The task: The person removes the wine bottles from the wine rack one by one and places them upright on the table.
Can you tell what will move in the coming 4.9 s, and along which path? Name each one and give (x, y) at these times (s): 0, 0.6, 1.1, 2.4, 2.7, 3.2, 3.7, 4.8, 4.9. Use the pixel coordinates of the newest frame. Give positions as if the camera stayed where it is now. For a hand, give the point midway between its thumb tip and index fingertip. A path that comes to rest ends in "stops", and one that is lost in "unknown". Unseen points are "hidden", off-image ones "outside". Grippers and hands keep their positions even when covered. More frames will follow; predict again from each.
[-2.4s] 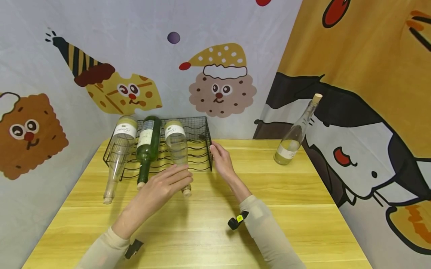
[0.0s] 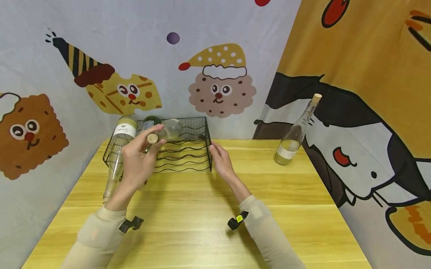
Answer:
clear glass wine bottle with cork: (168, 131) (165, 129) (164, 134) (162, 162) (169, 174) (182, 186) (187, 194) (190, 192) (190, 192)
left hand: (164, 133) (153, 127) (147, 130) (138, 149) (153, 155) (177, 165) (185, 168) (195, 162) (195, 162)

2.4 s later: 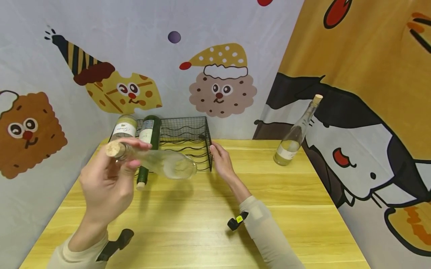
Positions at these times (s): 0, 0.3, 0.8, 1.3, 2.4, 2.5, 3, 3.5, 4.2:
clear glass wine bottle with cork: (164, 162) (171, 174) (183, 187) (188, 194) (191, 192) stops
left hand: (140, 149) (155, 155) (179, 165) (186, 169) (197, 162) (196, 162) (193, 160) (189, 159) (150, 147)

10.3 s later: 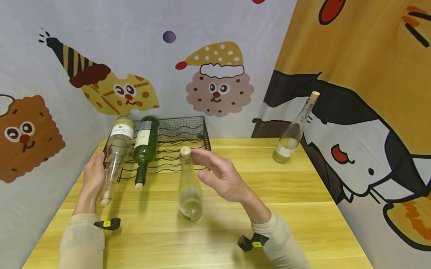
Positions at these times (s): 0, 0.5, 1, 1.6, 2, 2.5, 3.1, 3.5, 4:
clear glass wine bottle with cork: (189, 191) (189, 191) (190, 191) (190, 191) (197, 190) (215, 181) (228, 174) (237, 169) (249, 163)
right hand: (195, 161) (187, 160) (184, 160) (183, 162) (192, 156) (215, 149) (235, 141) (247, 134) (261, 129)

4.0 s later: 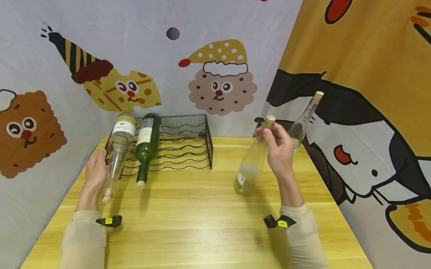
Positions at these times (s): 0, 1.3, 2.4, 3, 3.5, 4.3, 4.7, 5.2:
clear glass wine bottle with cork: (251, 162) (268, 149) (272, 137) stops
right hand: (265, 128) (286, 113) (288, 102) (290, 102) (292, 104) (294, 114) (284, 118) (262, 126)

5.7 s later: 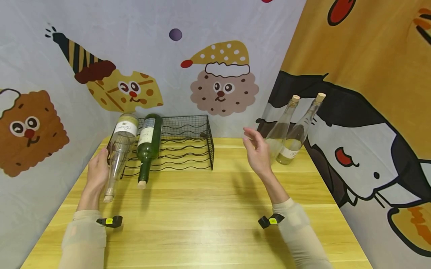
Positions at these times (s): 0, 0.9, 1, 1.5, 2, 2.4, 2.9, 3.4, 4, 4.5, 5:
right hand: (246, 133) (229, 138) (229, 138) (226, 140) (221, 142) (216, 141) stops

